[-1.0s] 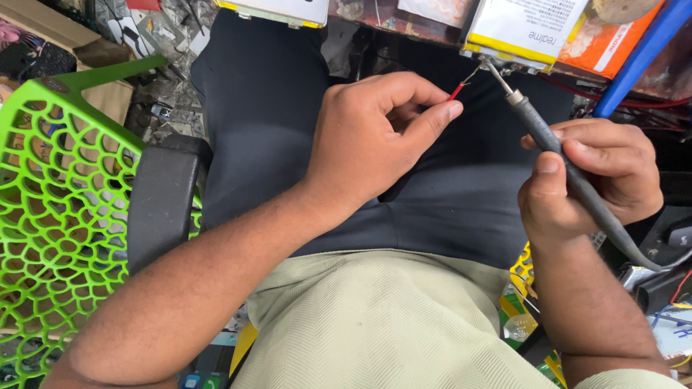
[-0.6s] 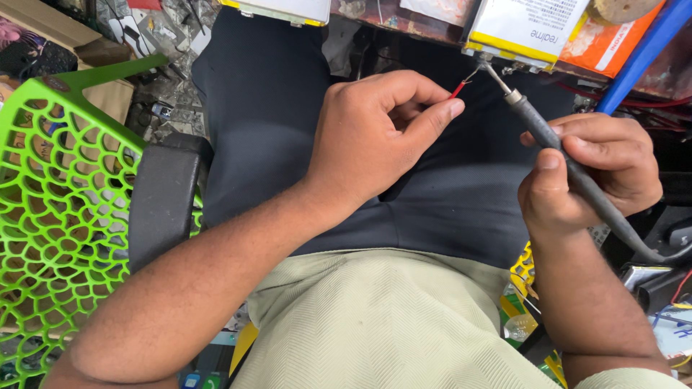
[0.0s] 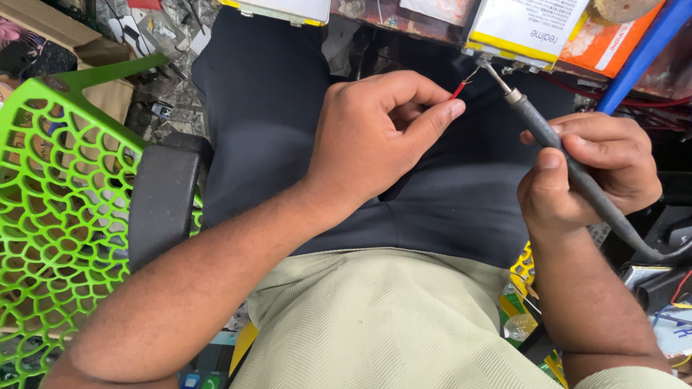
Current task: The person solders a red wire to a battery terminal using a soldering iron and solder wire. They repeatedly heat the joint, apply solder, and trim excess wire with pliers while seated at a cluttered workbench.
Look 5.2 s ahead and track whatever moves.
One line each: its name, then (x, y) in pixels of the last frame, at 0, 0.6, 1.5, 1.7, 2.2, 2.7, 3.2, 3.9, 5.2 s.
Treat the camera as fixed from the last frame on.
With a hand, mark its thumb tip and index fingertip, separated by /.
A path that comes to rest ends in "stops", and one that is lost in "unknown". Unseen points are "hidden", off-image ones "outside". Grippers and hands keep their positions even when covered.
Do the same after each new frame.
gray soldering iron: (552, 146) (554, 143) (575, 149) (565, 141) (596, 127) (591, 131) (658, 122) (651, 109) (674, 122)
short red wire: (456, 93) (459, 91) (457, 92) (456, 93) (456, 94) (452, 95) (450, 115) stops
blue spool of solder wire: hidden hidden hidden hidden hidden hidden hidden (506, 155) (419, 172)
left hand: (455, 106)/(443, 106) (457, 106)/(447, 106) (454, 106)/(444, 109) (455, 104)/(444, 104) (454, 108)/(443, 107) (452, 114)/(439, 108) (370, 72)/(425, 23) (492, 193)/(473, 172) (491, 182)/(478, 161)
right hand: (548, 146)/(580, 142) (547, 143)/(581, 141) (575, 160)/(605, 146) (556, 159)/(596, 149) (593, 154)/(628, 142) (589, 154)/(620, 146) (636, 163)/(673, 148) (540, 180)/(620, 157) (545, 158)/(629, 193)

